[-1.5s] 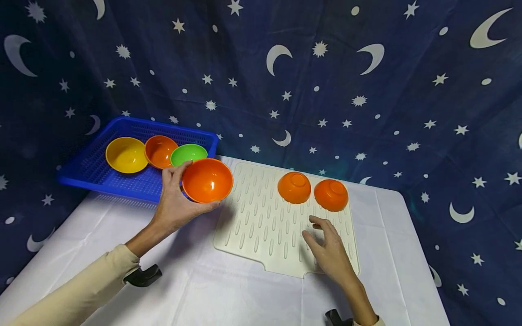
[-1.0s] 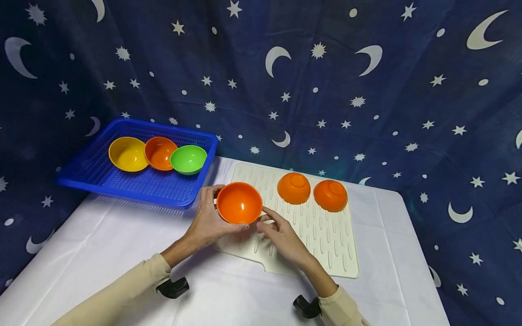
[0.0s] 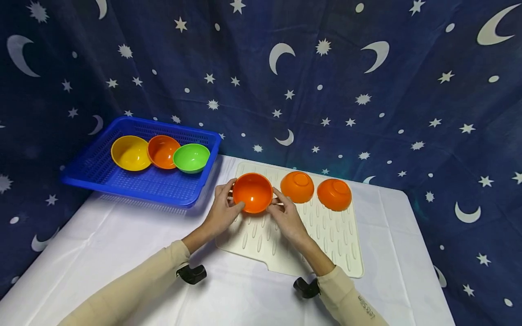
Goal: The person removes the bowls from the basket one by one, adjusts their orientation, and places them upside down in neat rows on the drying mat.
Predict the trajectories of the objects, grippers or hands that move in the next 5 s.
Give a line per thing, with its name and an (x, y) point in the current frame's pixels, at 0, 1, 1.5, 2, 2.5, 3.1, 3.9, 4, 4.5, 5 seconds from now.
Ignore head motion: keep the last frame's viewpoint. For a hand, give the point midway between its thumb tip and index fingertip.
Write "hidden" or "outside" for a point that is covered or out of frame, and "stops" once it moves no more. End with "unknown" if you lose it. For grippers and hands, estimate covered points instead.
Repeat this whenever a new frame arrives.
orange plastic bowl: (252, 193) (263, 172) (263, 173) (261, 178) stops
left hand: (242, 191) (247, 179) (249, 181) (250, 185) (252, 187) (249, 193) (241, 220) (235, 221) (205, 204) (198, 172)
right hand: (271, 197) (273, 188) (271, 191) (268, 196) (267, 198) (272, 206) (311, 247) (315, 251) (350, 273) (357, 272)

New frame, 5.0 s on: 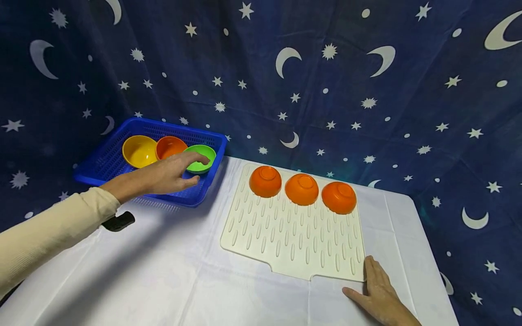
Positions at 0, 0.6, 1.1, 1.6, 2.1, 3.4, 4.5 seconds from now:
green plastic bowl: (200, 158) (200, 158) (200, 158) (200, 159) (200, 159) (195, 157) (205, 171)
left hand: (205, 172) (198, 157) (195, 156) (197, 159) (194, 160) (190, 158) (201, 172)

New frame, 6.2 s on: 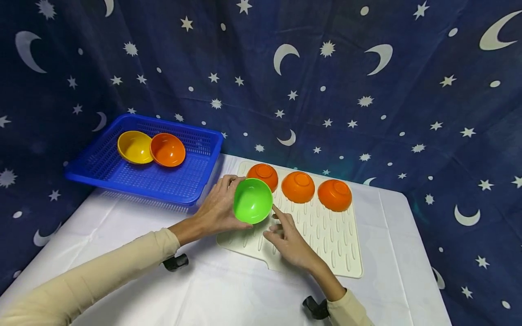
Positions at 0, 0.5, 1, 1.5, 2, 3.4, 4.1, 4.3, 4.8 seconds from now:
green plastic bowl: (252, 201) (259, 201) (260, 198) (260, 202) (253, 215) stops
left hand: (250, 203) (253, 206) (246, 207) (240, 224) (237, 234) (237, 236) (228, 219) (215, 202) (192, 161)
right hand: (272, 219) (274, 213) (278, 214) (274, 221) (269, 232) (269, 241) (335, 243) (349, 248) unknown

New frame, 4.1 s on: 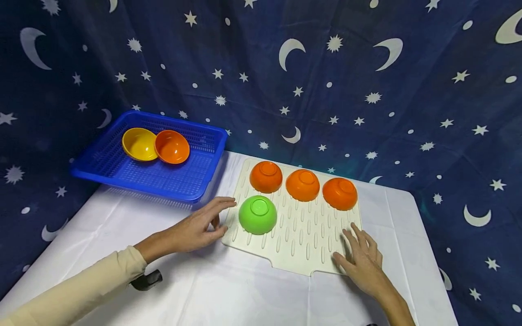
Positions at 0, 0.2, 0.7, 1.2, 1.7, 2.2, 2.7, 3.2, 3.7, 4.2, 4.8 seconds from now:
orange plastic bowl: (172, 147) (172, 147) (172, 147) (172, 147) (175, 148) (177, 150) (177, 152) (174, 145) (174, 149) (182, 160) (192, 166)
left hand: (232, 217) (219, 201) (195, 159) (182, 146) (170, 144) (172, 148) (170, 151) (170, 147) (169, 150) (178, 161) (188, 166)
right hand: (341, 243) (355, 248) unknown

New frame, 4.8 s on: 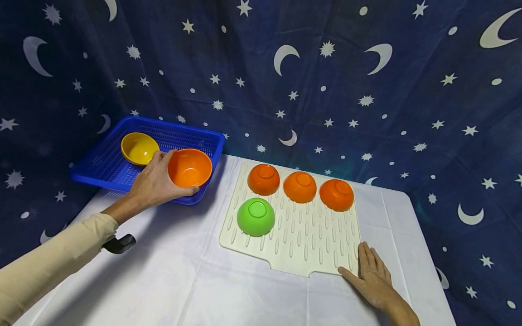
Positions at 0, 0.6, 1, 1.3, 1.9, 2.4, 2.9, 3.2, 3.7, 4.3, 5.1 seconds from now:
orange plastic bowl: (190, 168) (199, 175) (216, 188) (237, 197) (275, 237) (289, 241) (303, 238) (308, 230) (309, 215) (302, 228) (300, 226)
left hand: (187, 169) (196, 178) (213, 190) (234, 198) (274, 238) (286, 242) (299, 233) (297, 230) (295, 233) (293, 243) (293, 246)

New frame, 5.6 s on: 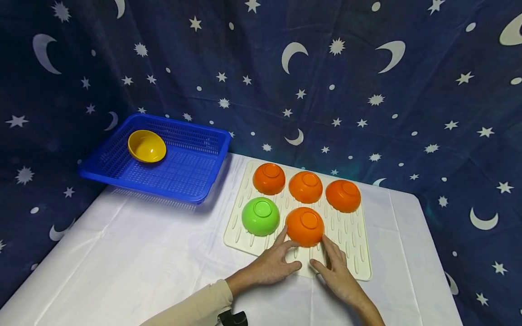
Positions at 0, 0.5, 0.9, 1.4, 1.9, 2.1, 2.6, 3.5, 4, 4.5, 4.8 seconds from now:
yellow plastic bowl: (147, 147) (147, 147) (147, 147) (147, 147) (147, 147) (147, 147) (147, 147) (150, 146) (152, 148) (158, 150) (157, 150)
left hand: (303, 256) (291, 270) (255, 276) (215, 236) (188, 191) (181, 168) (165, 129) (141, 147) (141, 148) (151, 150) (151, 153)
right hand: (319, 248) (335, 251) (351, 254) (360, 263) stops

